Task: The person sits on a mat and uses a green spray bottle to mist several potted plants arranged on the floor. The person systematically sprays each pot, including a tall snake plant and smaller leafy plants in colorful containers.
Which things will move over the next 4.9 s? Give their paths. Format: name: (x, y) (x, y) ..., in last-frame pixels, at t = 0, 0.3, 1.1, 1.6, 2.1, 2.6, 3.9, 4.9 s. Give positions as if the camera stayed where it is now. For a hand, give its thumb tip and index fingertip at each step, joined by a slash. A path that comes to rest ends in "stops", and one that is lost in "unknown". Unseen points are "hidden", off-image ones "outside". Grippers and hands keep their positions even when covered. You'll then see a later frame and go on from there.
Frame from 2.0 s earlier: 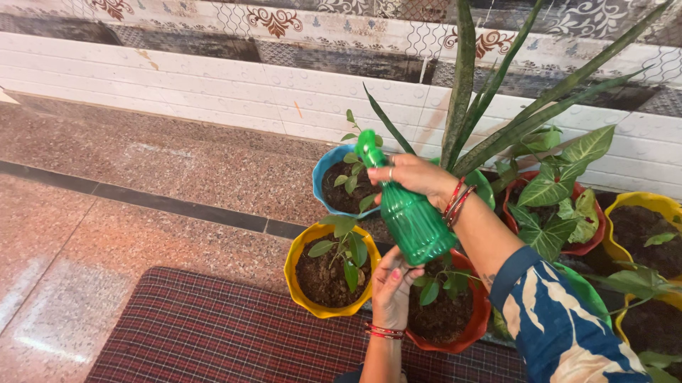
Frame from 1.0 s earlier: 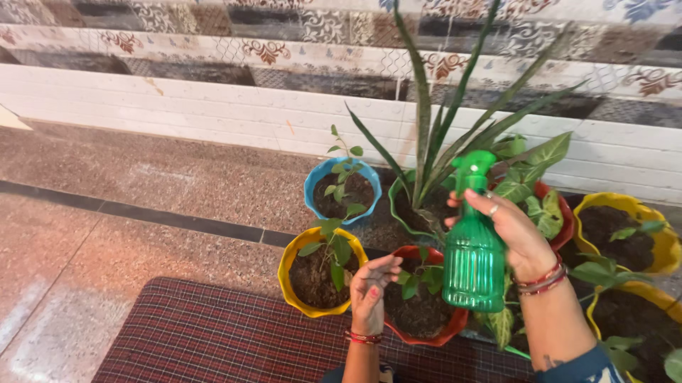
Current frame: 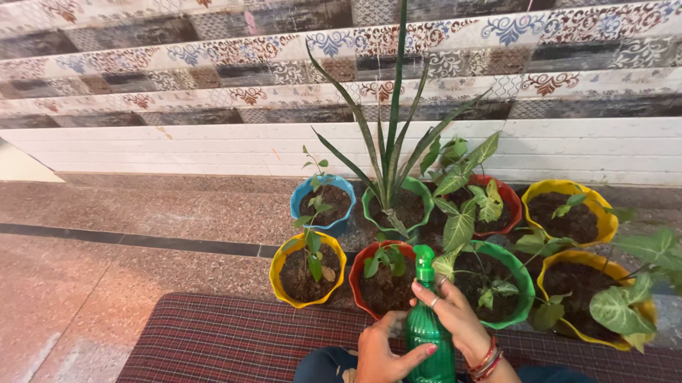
green spray bottle: (428, 324) (428, 328) (426, 345) (425, 339) (376, 293) (352, 273) (404, 339) (479, 335)
left hand: (433, 351)/(411, 316) (439, 365)/(411, 318) (430, 369)/(410, 335) (421, 360)/(404, 336) (351, 304)/(359, 287) (324, 297)/(352, 274) (382, 306)/(402, 308) (486, 375)/(470, 314)
right hand: (417, 286)/(415, 280) (420, 290)/(420, 276) (409, 306)/(408, 294) (414, 301)/(408, 296) (367, 254)/(355, 257) (338, 236)/(330, 238) (394, 299)/(388, 288) (491, 306)/(486, 290)

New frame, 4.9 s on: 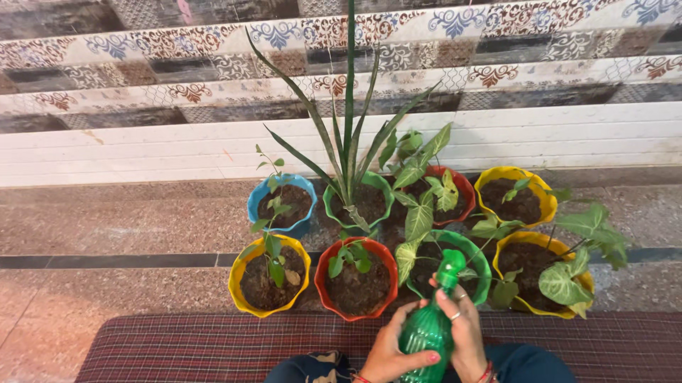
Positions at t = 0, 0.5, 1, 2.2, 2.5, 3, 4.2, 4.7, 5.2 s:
green spray bottle: (430, 324) (458, 323) (466, 315) (439, 330) (411, 322) (397, 334) (418, 276) (415, 225) (387, 204)
left hand: (437, 362)/(421, 305) (466, 370)/(433, 306) (478, 361)/(443, 303) (442, 361)/(417, 339) (412, 346)/(397, 321) (384, 336)/(381, 333) (408, 350)/(398, 279) (427, 300)/(387, 233) (419, 269)/(353, 218)
right hand: (439, 295)/(435, 280) (469, 292)/(461, 290) (476, 280)/(469, 275) (434, 295)/(421, 284) (401, 285)/(390, 275) (384, 304)/(378, 301) (410, 234)/(397, 234) (393, 190)/(384, 204) (381, 166)/(372, 177)

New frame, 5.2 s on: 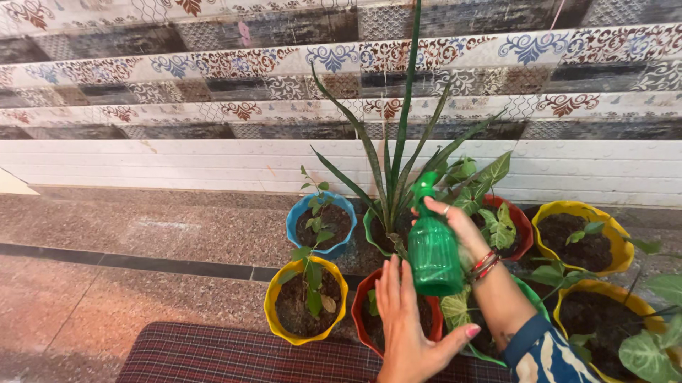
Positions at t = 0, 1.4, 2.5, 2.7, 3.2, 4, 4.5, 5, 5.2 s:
green spray bottle: (433, 243) (431, 240) (456, 375) (436, 380) outside outside outside outside outside
left hand: (475, 331)/(401, 262) (460, 305)/(402, 258) outside/(430, 382) outside/(422, 376) outside outside/(487, 371) outside/(487, 368) outside/(504, 370) outside/(515, 369)
right hand: (428, 201)/(417, 212) (423, 202)/(415, 215) (441, 350)/(430, 322) (419, 354)/(411, 328) (427, 359)/(423, 346) (504, 358)/(497, 345) (510, 358)/(500, 354) (537, 353)/(528, 350) (542, 350)/(532, 348)

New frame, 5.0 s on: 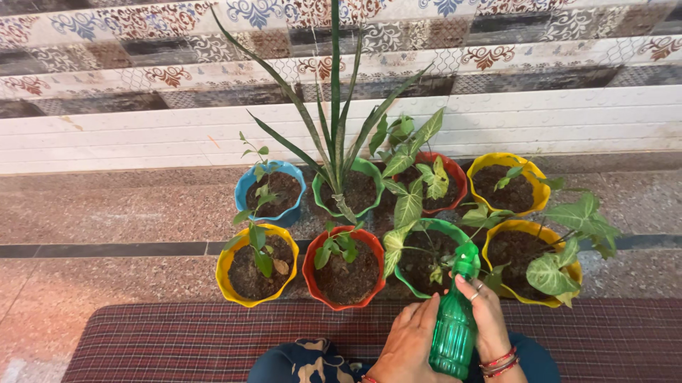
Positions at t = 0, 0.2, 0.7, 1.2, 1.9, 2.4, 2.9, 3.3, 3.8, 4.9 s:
green spray bottle: (456, 319) (458, 315) (472, 288) (473, 321) (462, 326) (450, 327) (404, 323) (382, 330) (436, 313) (530, 310)
left hand: outside/(431, 296) (464, 382)/(437, 292) (480, 351)/(449, 278) (466, 365)/(448, 308) (445, 343)/(439, 327) (430, 341)/(426, 331) (417, 367)/(377, 318) (394, 356)/(359, 316) (451, 369)/(412, 293) (507, 371)/(499, 298)
right hand: (460, 278)/(453, 277) (464, 275)/(457, 275) (476, 251)/(466, 254) (478, 279)/(466, 280) (462, 287)/(448, 288) (453, 289)/(441, 291) (398, 289)/(395, 276) (364, 299)/(364, 279) (440, 277)/(434, 274) (559, 285)/(546, 278)

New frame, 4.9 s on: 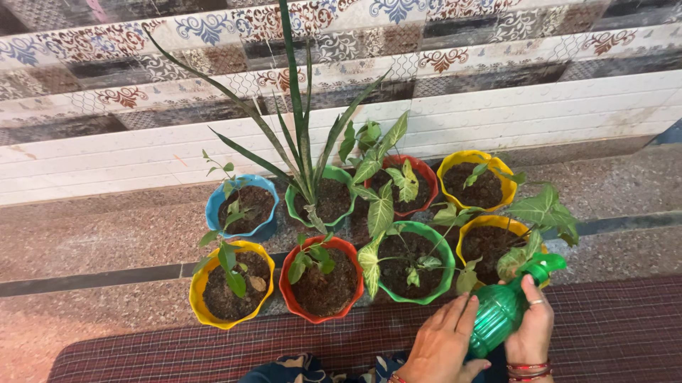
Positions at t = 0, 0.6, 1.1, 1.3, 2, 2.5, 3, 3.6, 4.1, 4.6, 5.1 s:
green spray bottle: (503, 307) (536, 269) (552, 288) (537, 312) (476, 238) (480, 202) (465, 200) (419, 179) (397, 174) (424, 223) (426, 222)
left hand: (485, 371)/(471, 298) (516, 363)/(496, 279) (533, 367)/(506, 286) (533, 364)/(500, 306) (489, 285)/(455, 252) (504, 266)/(454, 211) (494, 264)/(448, 213) (461, 240)/(403, 193) (437, 230)/(377, 190) (450, 260)/(406, 235) (456, 269)/(402, 227)
right hand: (529, 279)/(518, 273) (566, 238)/(552, 232) (590, 261)/(573, 257) (576, 280)/(555, 276) (488, 202)/(482, 206) (495, 169)/(490, 173) (468, 167)/(459, 175) (409, 146)/(402, 156) (381, 141)/(376, 154) (398, 189)/(392, 199) (414, 186)/(410, 197)

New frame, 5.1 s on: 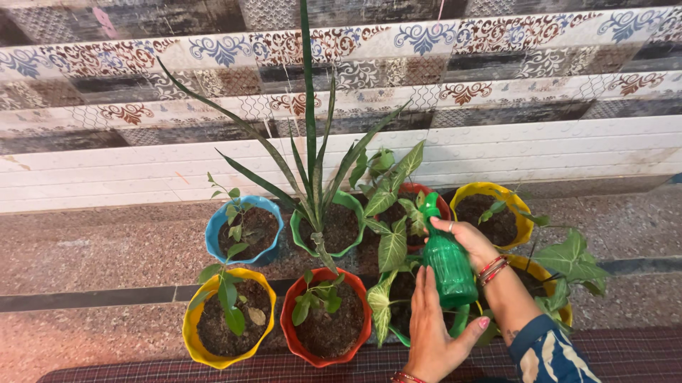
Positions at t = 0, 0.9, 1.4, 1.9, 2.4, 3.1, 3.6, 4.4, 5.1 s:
green spray bottle: (445, 259) (484, 339) (452, 362) (457, 377) outside outside (370, 377) outside outside
left hand: (485, 320)/(426, 268) (498, 381)/(457, 323) outside/(432, 337) outside/(439, 360) outside/(432, 355) outside/(421, 363) (378, 358)/(340, 316) (353, 355)/(344, 328) (359, 343)/(346, 334)
right hand: (434, 219)/(428, 230) (488, 294)/(474, 295) (445, 316)/(439, 315) (456, 337)/(447, 333) (451, 340)/(445, 342) (440, 342)/(433, 338) (355, 338)/(347, 319) (350, 364)/(348, 338) outside/(367, 351)

